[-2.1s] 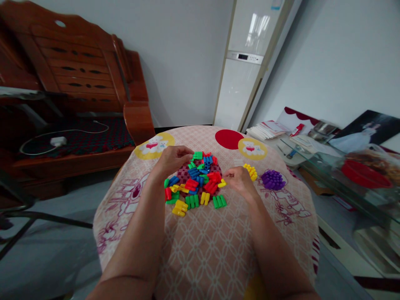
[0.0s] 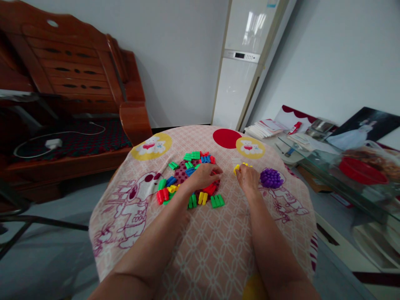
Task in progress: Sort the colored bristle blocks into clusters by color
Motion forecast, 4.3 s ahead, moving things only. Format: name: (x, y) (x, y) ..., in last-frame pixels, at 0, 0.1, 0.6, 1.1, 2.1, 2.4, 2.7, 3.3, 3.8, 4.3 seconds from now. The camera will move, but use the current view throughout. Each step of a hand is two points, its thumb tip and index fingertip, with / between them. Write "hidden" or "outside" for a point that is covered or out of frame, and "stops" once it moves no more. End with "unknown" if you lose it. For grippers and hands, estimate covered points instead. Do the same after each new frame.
yellow bristle block: (181, 189) (181, 189) (181, 189) (181, 188) (203, 168) (209, 167) (216, 164) (245, 169) hidden hidden
left hand: (219, 176)/(222, 176) (215, 172)/(218, 171) (189, 151)/(189, 150) (183, 149)/(184, 148) (203, 170)/(207, 167) (208, 170)/(213, 161) (211, 175)/(217, 162) (207, 170)/(210, 166) (208, 172)/(209, 167) (191, 166)/(193, 163)
right hand: (238, 170)/(240, 171) (238, 170)/(240, 171) (187, 191)/(186, 190) (183, 193)/(185, 184) (205, 171)/(202, 169) (210, 170)/(207, 165) (218, 164)/(218, 163) (245, 172)/(244, 172) (243, 172)/(242, 172) (212, 176)/(210, 178)

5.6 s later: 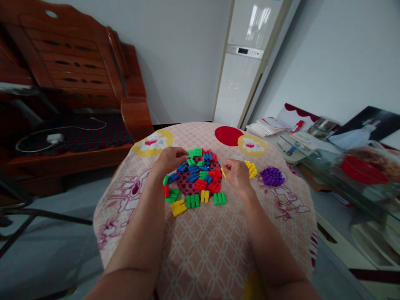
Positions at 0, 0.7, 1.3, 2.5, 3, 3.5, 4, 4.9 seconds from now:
yellow bristle block: (223, 173) (235, 171) hidden hidden hidden hidden hidden hidden
wide yellow bristle block: (179, 208) (179, 208) (177, 208) (243, 172) (228, 170) (221, 160) (231, 157) (241, 171)
left hand: (189, 158)/(189, 158) (189, 157)/(189, 157) (185, 155)/(186, 154) (187, 156)/(187, 155) (207, 162)/(209, 158) (223, 166)/(220, 166) (226, 165)/(226, 162) (199, 147)/(199, 145)
right hand: (225, 168)/(221, 169) (239, 167)/(237, 169) (176, 210)/(179, 208) (245, 174)/(241, 172) (233, 173)/(231, 172) (225, 164)/(224, 161) (234, 161)/(234, 161) (241, 173)/(242, 173)

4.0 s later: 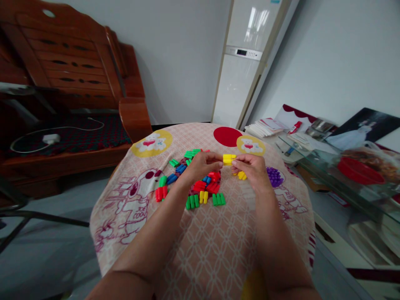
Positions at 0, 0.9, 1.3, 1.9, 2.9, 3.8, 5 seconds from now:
wide yellow bristle block: (229, 158) (240, 172) hidden hidden hidden hidden hidden
small yellow bristle block: (204, 197) (204, 197) (203, 196) (206, 186) (248, 178) hidden hidden
red bristle block: (161, 193) (161, 193) (161, 193) (161, 193) (161, 193) (161, 193) (223, 188)
left hand: (224, 166)/(225, 163) (198, 148)/(198, 146) (190, 144)/(190, 143) (189, 145)/(189, 143) (188, 145)/(189, 144) (165, 144)/(165, 142) (193, 171)/(190, 162)
right hand: (232, 162)/(233, 162) (240, 174)/(241, 174) (206, 195)/(204, 193) (209, 186)/(206, 187) (252, 174)/(250, 173) (228, 194)/(229, 197) (229, 187)/(228, 194)

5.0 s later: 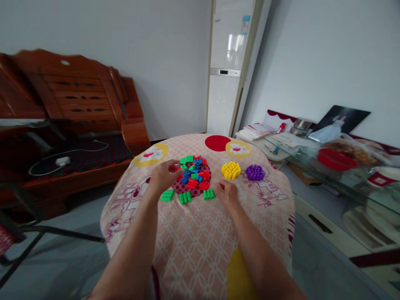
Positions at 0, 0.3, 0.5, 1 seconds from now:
red bristle block: (209, 183) (222, 179) (219, 180) (269, 182)
left hand: (184, 171)/(182, 165) (221, 175)/(220, 173) (222, 181)/(221, 178) (205, 173)/(208, 167)
right hand: (218, 184)/(218, 190) (226, 177)/(222, 187) (223, 178)/(221, 184) (271, 182)/(270, 179)

